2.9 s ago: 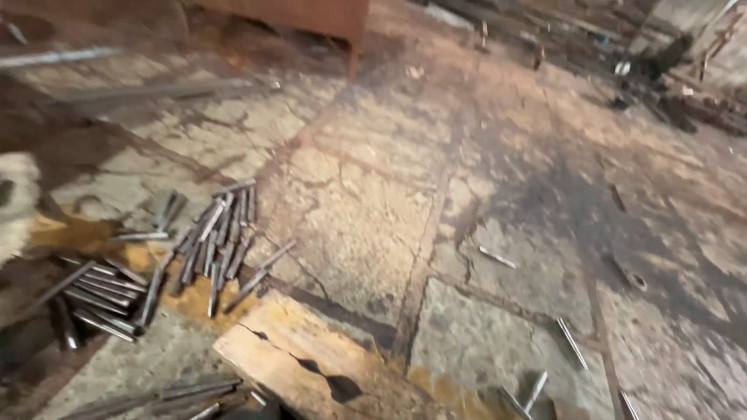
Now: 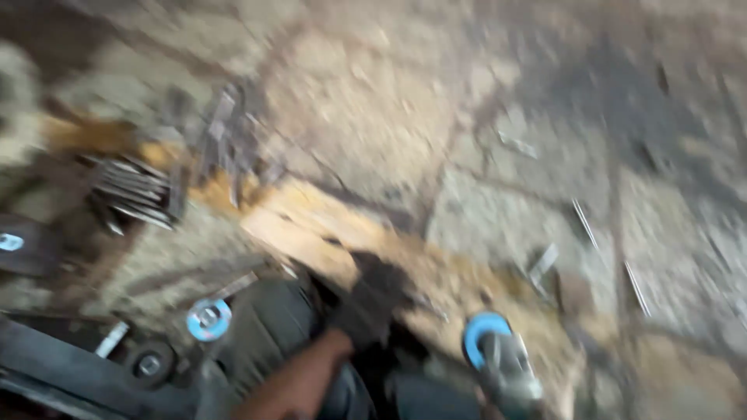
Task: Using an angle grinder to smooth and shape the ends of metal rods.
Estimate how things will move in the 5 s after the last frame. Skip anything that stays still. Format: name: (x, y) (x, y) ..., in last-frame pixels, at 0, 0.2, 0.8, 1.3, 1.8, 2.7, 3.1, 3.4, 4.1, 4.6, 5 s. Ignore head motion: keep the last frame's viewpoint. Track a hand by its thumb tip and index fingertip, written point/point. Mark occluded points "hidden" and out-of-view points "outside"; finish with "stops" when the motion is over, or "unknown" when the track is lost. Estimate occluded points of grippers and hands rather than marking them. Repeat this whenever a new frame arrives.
teal angle grinder: hidden (503, 369) (472, 330) (470, 325) (462, 329) (498, 364) (481, 337) (473, 329) (470, 313) (481, 339) (489, 346)
short steel rod: (427, 307) (420, 295) (414, 289) (420, 280) (421, 277) (422, 290) (420, 291) (417, 288) (426, 272) (435, 274) (429, 291)
left hand: (401, 305)/(407, 285) (406, 272)/(403, 244) (407, 267)/(402, 240) (415, 245)/(415, 227) (427, 244)/(420, 235) (426, 258)/(418, 243) (412, 262)/(413, 238) (410, 261)/(415, 236) (439, 235)/(456, 218) (442, 236)/(456, 218) (421, 268)/(415, 240)

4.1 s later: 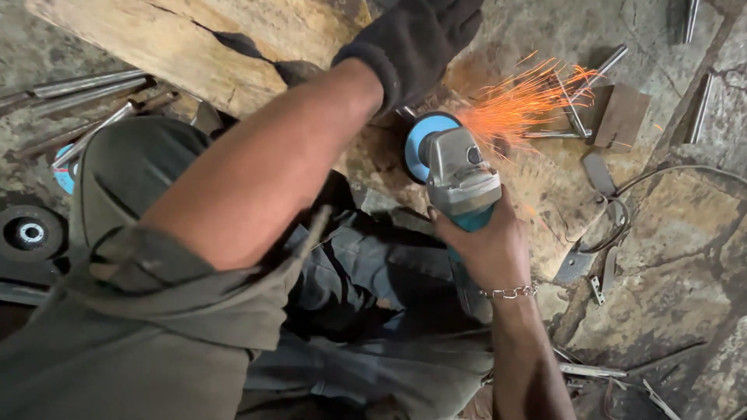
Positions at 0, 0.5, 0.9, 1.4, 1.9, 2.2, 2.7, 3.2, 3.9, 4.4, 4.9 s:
teal angle grinder: (466, 198) (473, 235) (483, 243) (470, 222) (474, 211) (470, 241) (479, 223) (457, 189) (455, 179) (481, 257) (478, 273)
short steel rod: (406, 113) (421, 123) (409, 168) (406, 152) (417, 129) (424, 116) (385, 144) (384, 118) (397, 89) (411, 129) (390, 164)
left hand: (436, 47)/(474, 9) (443, 53)/(477, 13) (398, 128)/(392, 70) (405, 103)/(415, 40) unknown
right hand: (434, 217)/(480, 182) (443, 253)/(489, 226) (450, 258)/(498, 237) (439, 240)/(486, 214) (443, 227)/(489, 201) (439, 259)/(486, 234) (443, 241)/(496, 215) (425, 209)/(479, 169) (423, 200)/(475, 159) (445, 268)/(496, 245) (441, 287)/(493, 264)

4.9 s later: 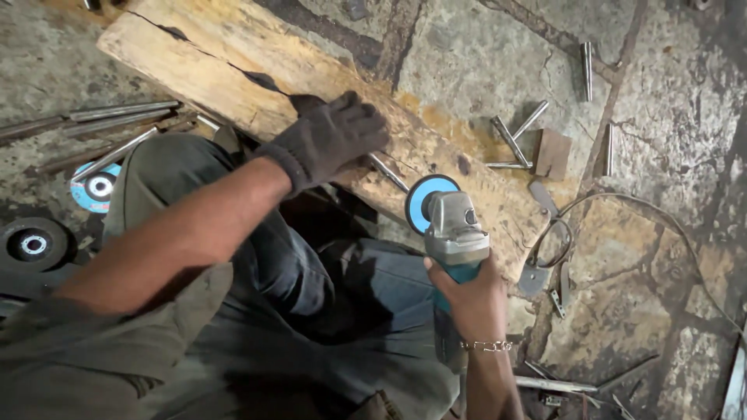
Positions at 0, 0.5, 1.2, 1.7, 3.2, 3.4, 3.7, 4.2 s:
teal angle grinder: (458, 252) (440, 217) (430, 196) (434, 209) (439, 211) (444, 242) (460, 286) (456, 308)
short steel rod: (383, 168) (371, 164) (381, 134) (390, 133) (394, 139) (400, 144) (399, 168) (400, 200)
left hand: (357, 145)/(388, 129) (362, 129)/(361, 88) (398, 86)/(401, 52) (424, 75)/(421, 50) (410, 90)/(427, 43) (414, 81)/(425, 44) (402, 118)/(405, 82) (386, 178)/(390, 139)
right hand: (429, 263)/(469, 247) (415, 229)/(451, 212) (406, 211)/(443, 183) (414, 227)/(447, 203) (413, 224)/(450, 205) (422, 255)/(453, 237) (450, 287)/(447, 274) (484, 317)/(437, 284)

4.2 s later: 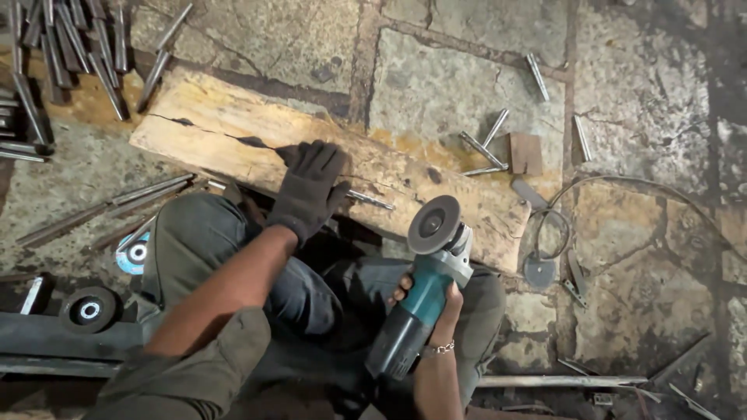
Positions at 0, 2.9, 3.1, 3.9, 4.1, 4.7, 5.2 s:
teal angle grinder: (432, 282) hidden (440, 199) (415, 275) (411, 277) (407, 277) (400, 278)
short steel rod: (362, 198) (338, 187) (335, 183) (331, 176) (330, 177) (327, 177) (336, 185)
left hand: (346, 182)/(342, 152) (316, 219)/(315, 193) (312, 208)/(314, 186) (296, 188)/(307, 165) (294, 183)/(308, 159) (299, 179)/(306, 158) (316, 152)/(297, 126)
right hand: (455, 283)/(413, 267) (371, 222)/(334, 220) (388, 227)/(354, 221) (440, 276)/(398, 256) (437, 281)/(396, 259) (434, 282)/(392, 259) (425, 273)/(390, 262)

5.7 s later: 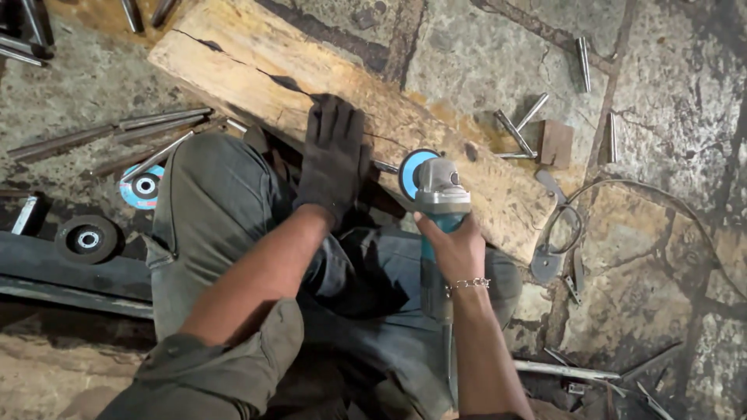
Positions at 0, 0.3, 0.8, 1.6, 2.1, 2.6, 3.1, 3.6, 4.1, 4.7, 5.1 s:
teal angle grinder: (442, 212) (438, 203) (441, 191) (446, 208) (457, 209) (443, 198) (442, 191) (444, 213) (452, 213) (447, 205) (446, 211)
short steel rod: (383, 166) (382, 159) (391, 141) (402, 131) (394, 141) (388, 149) (397, 135) (409, 143) (394, 160) (406, 145) (408, 144)
left hand: (369, 146)/(357, 111) (372, 137)/(360, 100) (384, 101)/(380, 59) (398, 79)/(403, 43) (377, 112)/(372, 73) (379, 114)/(377, 76) (409, 92)/(421, 52) (412, 99)/(422, 59) (389, 137)/(392, 94) (414, 99)/(426, 64) (415, 99)/(426, 62)
right hand: (419, 215)/(443, 207) (413, 210)/(449, 203) (416, 198)/(453, 186) (421, 215)/(460, 204) (430, 217)/(467, 205) (420, 209)/(454, 200) (419, 200)/(451, 187) (422, 225)/(459, 210) (429, 221)/(463, 212) (426, 216)/(461, 204) (426, 225)/(463, 209)

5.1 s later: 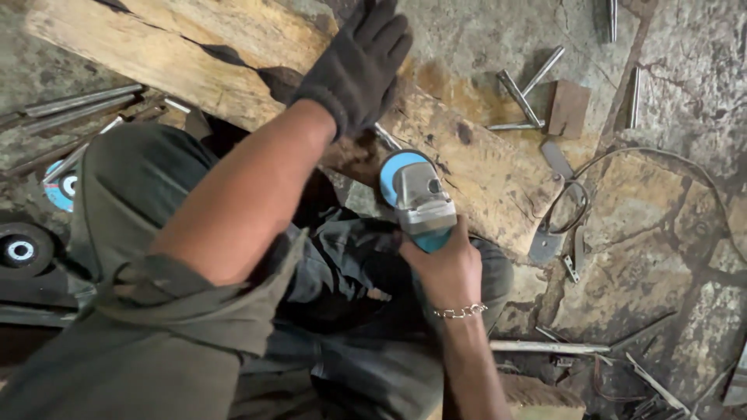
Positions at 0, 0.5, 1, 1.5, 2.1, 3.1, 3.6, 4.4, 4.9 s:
teal angle grinder: (427, 222) (433, 222) (401, 197) (411, 185) (432, 239) (462, 297) stops
short steel rod: (384, 135) (347, 147) (342, 134) (364, 110) (373, 128) (382, 160) (397, 129) (393, 191) (368, 169)
left hand: (392, 78)/(405, 28) (329, 99)/(318, 46) (336, 88)/(326, 37) (369, 48)/outside (366, 51)/(366, 3) (353, 189)/(342, 133) (372, 170)/(367, 113) (370, 203)/(368, 178) (355, 203)/(338, 185)
right hand: (404, 240)/(448, 217) (401, 235)/(449, 217) (373, 210)/(416, 189) (381, 199)/(426, 180) (405, 245)/(429, 232) (497, 308)/(442, 274) stops

